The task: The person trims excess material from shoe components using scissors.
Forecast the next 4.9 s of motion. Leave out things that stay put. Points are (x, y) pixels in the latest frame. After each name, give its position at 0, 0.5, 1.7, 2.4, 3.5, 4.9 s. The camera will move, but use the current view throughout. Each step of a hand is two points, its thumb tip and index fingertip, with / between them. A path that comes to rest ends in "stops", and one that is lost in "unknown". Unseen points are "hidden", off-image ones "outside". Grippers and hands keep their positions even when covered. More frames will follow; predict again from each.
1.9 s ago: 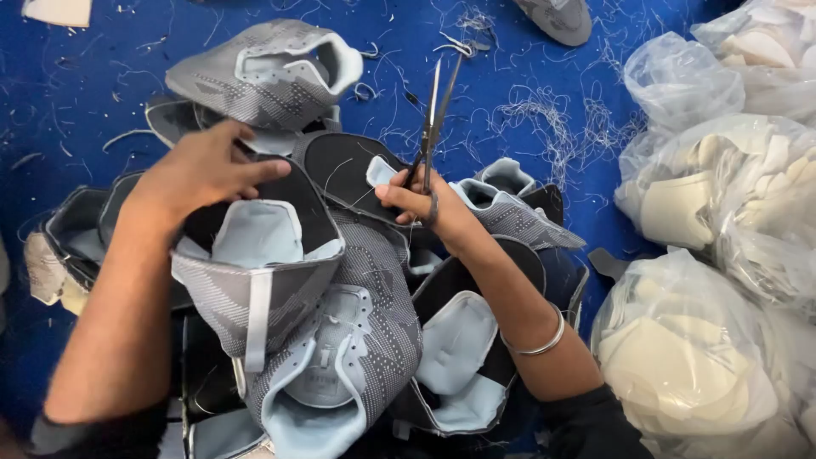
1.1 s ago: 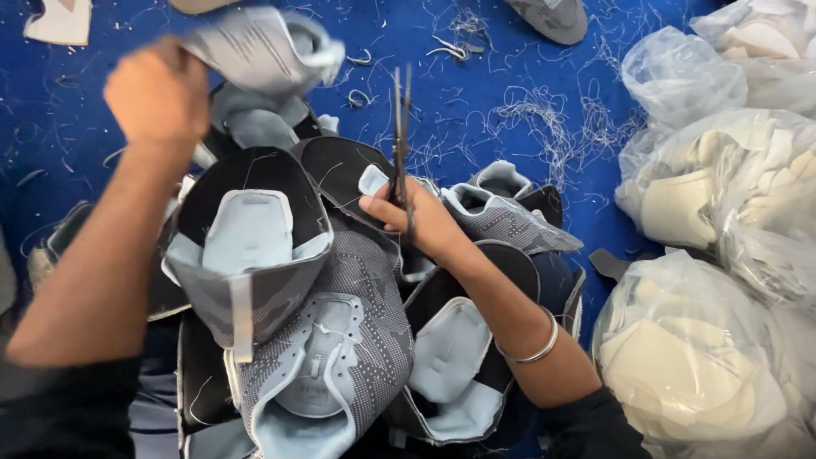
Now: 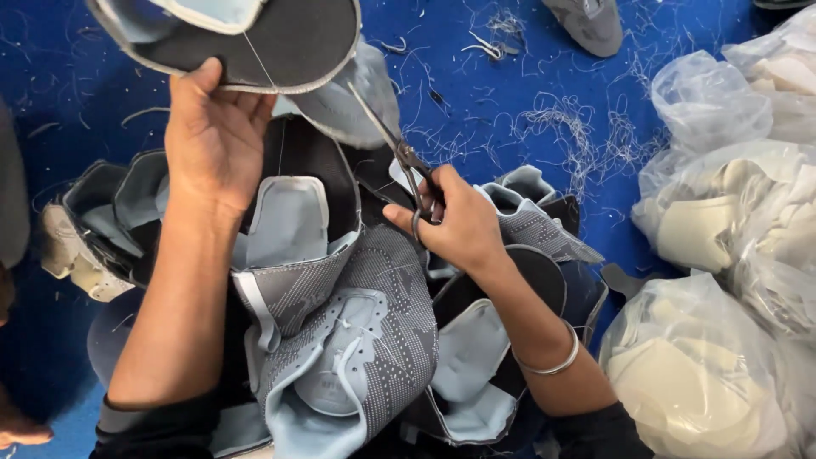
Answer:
metal scissors with dark handles: (404, 154) (393, 168) (453, 130) (463, 146) (414, 159) (400, 172)
grey knit shoe upper with pale blue tongue: (229, 26) (289, 44) (286, 79) (323, 102) (284, 89) (309, 97)
left hand: (210, 64)/(221, 39) (274, 99)/(271, 80) (247, 156)/(234, 89) (306, 147)/(305, 121) (294, 130)/(269, 93) (315, 135)/(295, 101)
right hand: (387, 216)/(432, 198) (387, 221)/(428, 203) (439, 189)/(438, 190) (431, 201)/(438, 195) (408, 187)/(457, 192) (393, 204)/(446, 204)

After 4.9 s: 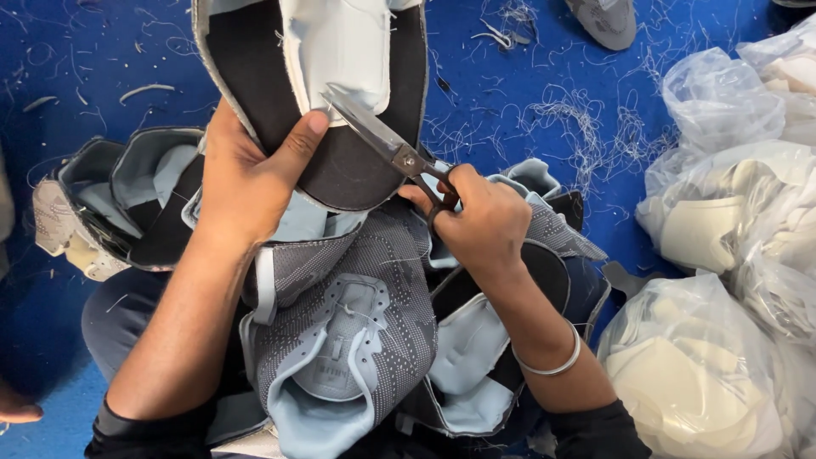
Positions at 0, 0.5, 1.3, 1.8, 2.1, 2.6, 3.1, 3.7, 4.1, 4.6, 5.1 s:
metal scissors with dark handles: (408, 161) (422, 152) (422, 149) (551, 134) (494, 120) (431, 140) (424, 143) (424, 146) (425, 144) (432, 141) (425, 146)
grey knit shoe upper with pale blue tongue: (321, 77) (295, 69) (300, 72) (410, 123) (374, 124) (352, 121) (355, 125) (348, 121) (352, 126) (326, 116) (339, 124)
left hand: (325, 118)/(304, 81) (298, 105)/(276, 61) (305, 107)/(279, 72) (367, 184)/(372, 134) (332, 124)/(327, 79) (315, 108)/(293, 67) (320, 113)/(297, 71) (314, 106)/(298, 71) (320, 113)/(299, 68) (291, 98)/(272, 59) (307, 110)/(292, 79)
right hand: (400, 194)/(453, 196) (407, 193)/(465, 193) (422, 180)/(466, 193) (442, 193)/(444, 165) (443, 174)/(444, 167) (433, 171)/(463, 180) (430, 174)/(468, 185) (422, 191)/(458, 196) (429, 181)/(464, 188) (439, 167)/(479, 178) (440, 168)/(476, 177)

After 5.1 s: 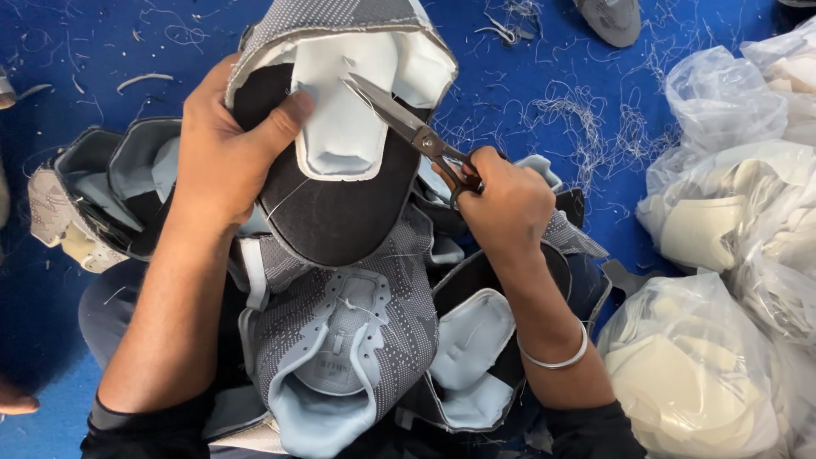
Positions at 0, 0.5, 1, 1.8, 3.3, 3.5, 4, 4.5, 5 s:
metal scissors with dark handles: (427, 142) (542, 112) (590, 121) (548, 103) (459, 116) (424, 139) (422, 139) (410, 154) (407, 151)
grey knit shoe upper with pale blue tongue: (342, 117) (317, 66) (422, 129) (409, 129) (315, 58) (295, 49) (297, 50) (298, 52) (311, 51)
left hand: (310, 102)/(294, 70) (333, 114)/(272, 28) (404, 182)/(416, 136) (436, 264)/(458, 212) (291, 80)/(301, 59) (274, 74)/(283, 50) (286, 78)/(298, 67) (281, 78)/(294, 59) (311, 91)/(319, 79)
right hand: (442, 163)/(478, 173) (482, 198)/(471, 168) (497, 164)/(511, 152) (465, 161)/(465, 122) (433, 175)/(448, 174) (413, 187)/(454, 177) (419, 171)/(460, 174) (405, 190)/(449, 186) (406, 180)/(447, 183)

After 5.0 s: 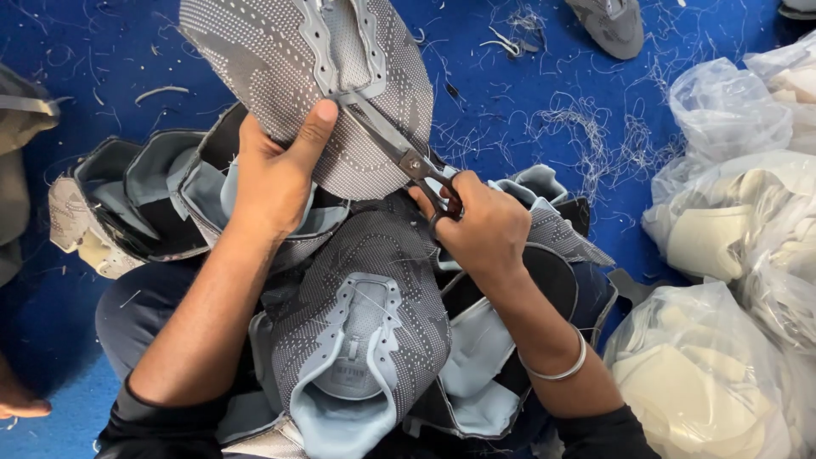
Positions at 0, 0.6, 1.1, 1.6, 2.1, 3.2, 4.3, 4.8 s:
metal scissors with dark handles: (414, 164) (440, 150) (429, 150) (440, 145) (486, 126) (425, 158) stops
grey knit shoe upper with pale blue tongue: (325, 70) (311, 69) (315, 73) (320, 73) (349, 86) (316, 106) (328, 121) (325, 117)
left hand: (324, 108)/(331, 96) (316, 113)/(316, 85) (324, 116)/(320, 90) (327, 117)/(322, 94) (345, 144)/(337, 101) (242, 76)/(263, 55) (275, 81)/(280, 63) (271, 79)/(277, 63)
right hand: (413, 193)/(452, 196) (422, 195)/(474, 195) (424, 186)/(472, 196) (435, 179)/(476, 196) (447, 182)/(462, 184) (415, 200)/(450, 203) (435, 183)/(464, 193) (430, 196)/(458, 200)

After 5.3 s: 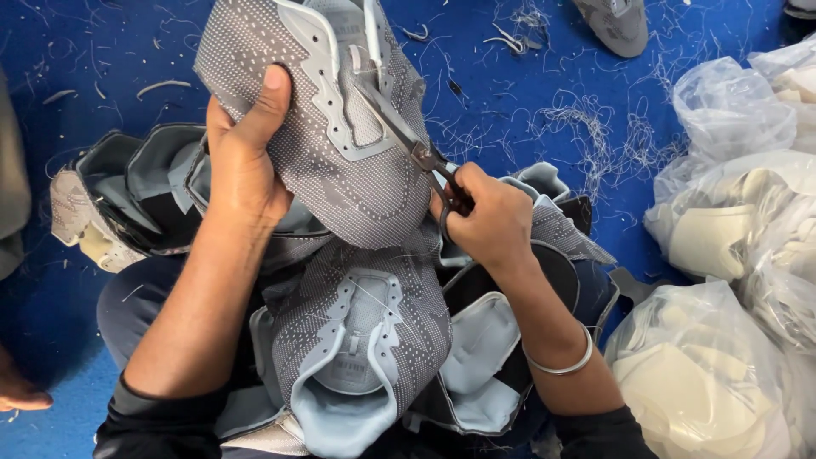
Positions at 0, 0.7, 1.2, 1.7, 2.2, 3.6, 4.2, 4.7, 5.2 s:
metal scissors with dark handles: (423, 156) (429, 149) (432, 151) (429, 151) (427, 153) (442, 138) (490, 148) (567, 152) (539, 109)
grey knit shoe upper with pale blue tongue: (329, 112) (339, 116) (337, 109) (332, 105) (331, 105) (340, 115) (408, 105) (485, 120) (435, 126)
left hand: (273, 73)/(281, 57) (280, 78)/(288, 63) (292, 85)/(297, 61) (292, 86)/(298, 65) (290, 85)/(295, 59) (280, 81)/(290, 61) (357, 175)/(412, 123) (434, 190)/(441, 162) (392, 178)/(404, 143)
right hand: (432, 195)/(456, 196) (442, 185)/(463, 192) (434, 191)/(463, 199) (427, 193)/(454, 202) (426, 195)/(451, 201) (441, 194)/(450, 220) (436, 242)/(446, 161) (479, 204)/(488, 206) (464, 199)/(475, 180)

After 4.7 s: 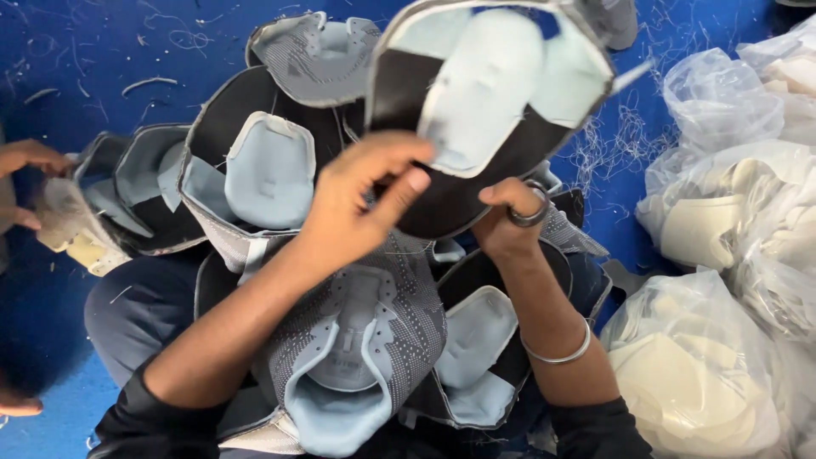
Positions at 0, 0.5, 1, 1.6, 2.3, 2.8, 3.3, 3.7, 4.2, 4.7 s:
metal scissors with dark handles: (561, 147) (532, 103) (541, 113) (573, 123) (422, 139) (424, 145) (430, 140) (428, 136) (556, 118) (707, 149)
grey knit shoe upper with pale blue tongue: (478, 115) (427, 121) (442, 120) (459, 122) (310, 60) (297, 53) (319, 53) (335, 57) (445, 133) (755, 28)
left hand: (427, 186)/(433, 158) (385, 175)/(397, 139) (410, 167)/(391, 143) (403, 174)/(416, 163) (296, 85)/(306, 81) (278, 77)/(290, 70) (323, 98)/(316, 76) (328, 103)/(325, 80) (339, 109)/(368, 162) (276, 81)/(256, 65)
right hand: (474, 200)/(483, 202) (458, 195)/(469, 175) (463, 165)/(433, 148) (471, 166)/(460, 128) (405, 188)/(453, 180) (425, 201)/(430, 216) (461, 193)/(434, 225) (413, 192)/(437, 205) (492, 160)/(463, 146) (690, 124)/(651, 104)

